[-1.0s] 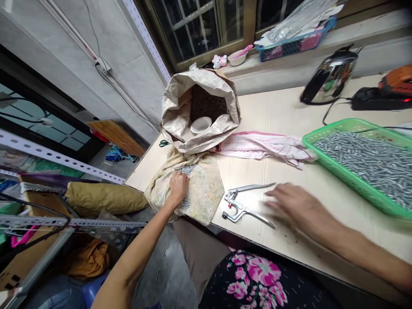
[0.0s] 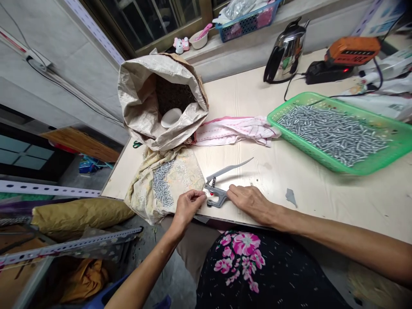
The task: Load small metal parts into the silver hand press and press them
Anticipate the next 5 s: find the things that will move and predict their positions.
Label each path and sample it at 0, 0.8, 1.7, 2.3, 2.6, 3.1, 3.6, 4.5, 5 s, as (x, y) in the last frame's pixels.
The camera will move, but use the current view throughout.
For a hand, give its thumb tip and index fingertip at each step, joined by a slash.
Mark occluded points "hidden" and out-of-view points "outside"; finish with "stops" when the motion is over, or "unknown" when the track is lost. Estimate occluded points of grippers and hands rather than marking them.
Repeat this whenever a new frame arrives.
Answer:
silver hand press pliers: (222, 189) (222, 189) (222, 190) (224, 193) (224, 194) (231, 192) (244, 179) (232, 181) (230, 188)
small metal part: (206, 197) (211, 199) (212, 200) (213, 205) (212, 206) hidden hidden hidden hidden
left hand: (207, 195)/(205, 196) (217, 199)/(211, 200) (217, 201)/(209, 203) (220, 210)/(211, 209) (220, 210)/(211, 210) (235, 203)/(236, 181) (246, 182)/(243, 181) (269, 216)/(266, 191) (260, 215)/(255, 199)
right hand: (235, 194)/(233, 199) (237, 194)/(233, 199) (239, 193)/(235, 200) (239, 207)/(230, 174) (239, 203)/(230, 176) (242, 203)/(234, 179) (252, 182)/(255, 181) (240, 168)/(238, 166) (219, 175)/(219, 177)

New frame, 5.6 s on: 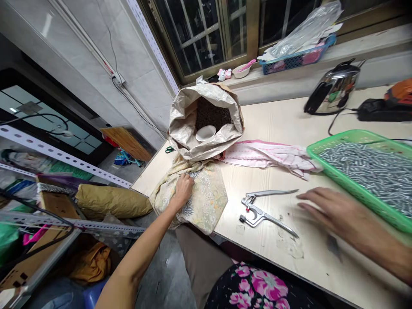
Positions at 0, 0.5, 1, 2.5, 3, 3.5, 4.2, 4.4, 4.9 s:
silver hand press pliers: (261, 211) (262, 210) (261, 209) (262, 212) (274, 216) (274, 218) (257, 214) (252, 217) (254, 219)
small metal part: hidden hidden (228, 199) (244, 218) hidden hidden hidden hidden hidden
left hand: (193, 182)/(193, 185) (192, 181)/(192, 185) (225, 197)/(225, 198) (246, 216)/(241, 219) (275, 225)/(282, 205) (279, 222)/(274, 224) (292, 261)/(297, 239) (293, 263)/(294, 240) (230, 221)/(235, 217)
right hand: (304, 206)/(299, 202) (270, 219)/(273, 223) (276, 217)/(274, 225) (276, 223)/(270, 196) (284, 232)/(284, 211) (282, 220)/(284, 227) (281, 196)/(283, 197) (256, 216)/(255, 215) (236, 215)/(235, 217)

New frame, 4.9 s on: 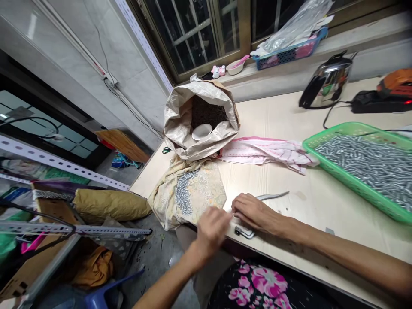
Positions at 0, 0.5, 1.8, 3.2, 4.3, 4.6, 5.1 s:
silver hand press pliers: (252, 216) (254, 219) (256, 213) (255, 217) (255, 218) (266, 222) (264, 204)
left hand: (228, 219)/(234, 215) (191, 181)/(191, 185) (243, 223)/(238, 228) (245, 228)/(236, 231) (250, 225)/(248, 222) (272, 233)/(281, 211) (268, 209)/(268, 203)
right hand: (234, 213)/(234, 214) (344, 182)/(342, 167) (274, 224)/(274, 231) (277, 235)/(273, 204) (279, 235)/(270, 204) (278, 240)/(273, 206) (273, 208)/(275, 203)

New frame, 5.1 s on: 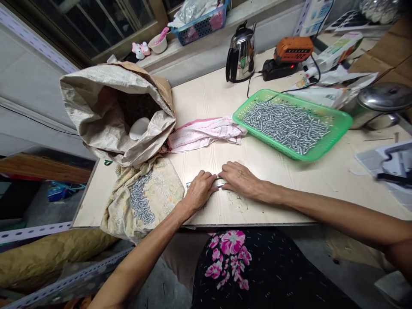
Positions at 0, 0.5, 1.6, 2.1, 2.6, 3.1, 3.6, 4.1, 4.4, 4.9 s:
silver hand press pliers: (217, 184) (213, 182) (206, 194) (206, 195) (206, 195) (205, 195) (204, 193) (205, 192) (205, 193) (206, 196)
small metal part: hidden hidden hidden hidden hidden hidden (188, 203) (195, 205) (196, 206) (196, 210)
left hand: (219, 187)/(218, 182) (218, 188)/(218, 176) (236, 213)/(232, 205) unknown
right hand: (223, 185)/(223, 180) (222, 187)/(219, 174) (186, 197)/(186, 197) unknown

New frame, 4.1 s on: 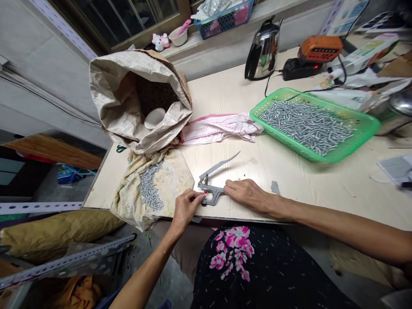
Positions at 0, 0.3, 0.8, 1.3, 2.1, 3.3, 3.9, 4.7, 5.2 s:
silver hand press pliers: (215, 185) (215, 187) (216, 189) (216, 189) (226, 186) (215, 187) stops
left hand: (204, 195)/(205, 197) (205, 196)/(205, 199) (207, 200)/(204, 205) (207, 201)/(204, 205) (229, 193)/(231, 174) (247, 208)/(243, 190) (214, 219)/(216, 212) (154, 178)/(154, 183) (197, 193)/(197, 195)
right hand: (231, 188)/(230, 194) (232, 188)/(230, 194) (232, 201)/(220, 172) (232, 199)/(221, 172) (236, 197)/(231, 179) (232, 165)/(235, 164) (205, 201)/(209, 199) (268, 137)/(262, 126) (232, 193)/(234, 195)

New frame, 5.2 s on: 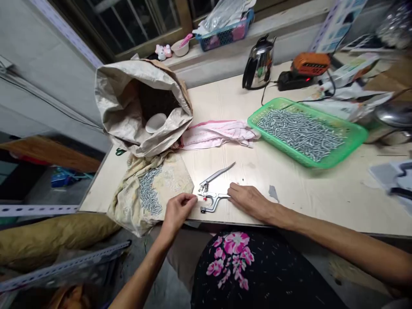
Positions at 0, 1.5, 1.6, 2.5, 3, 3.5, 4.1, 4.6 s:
silver hand press pliers: (216, 191) (215, 194) (216, 194) (225, 192) (211, 194) (209, 196) (206, 199) (208, 195)
small metal part: (196, 197) (204, 205) (204, 204) hidden hidden hidden hidden hidden
left hand: (196, 197)/(195, 199) (204, 204)/(202, 210) (204, 202)/(202, 206) (225, 195)/(225, 191) (243, 222)/(241, 203) (192, 217)/(195, 212) (154, 178)/(157, 181) (170, 183)/(172, 185)
right hand: (230, 197)/(232, 199) (230, 200)/(223, 178) (230, 199)/(223, 181) (230, 193)/(233, 192) (226, 172)/(228, 172) unknown

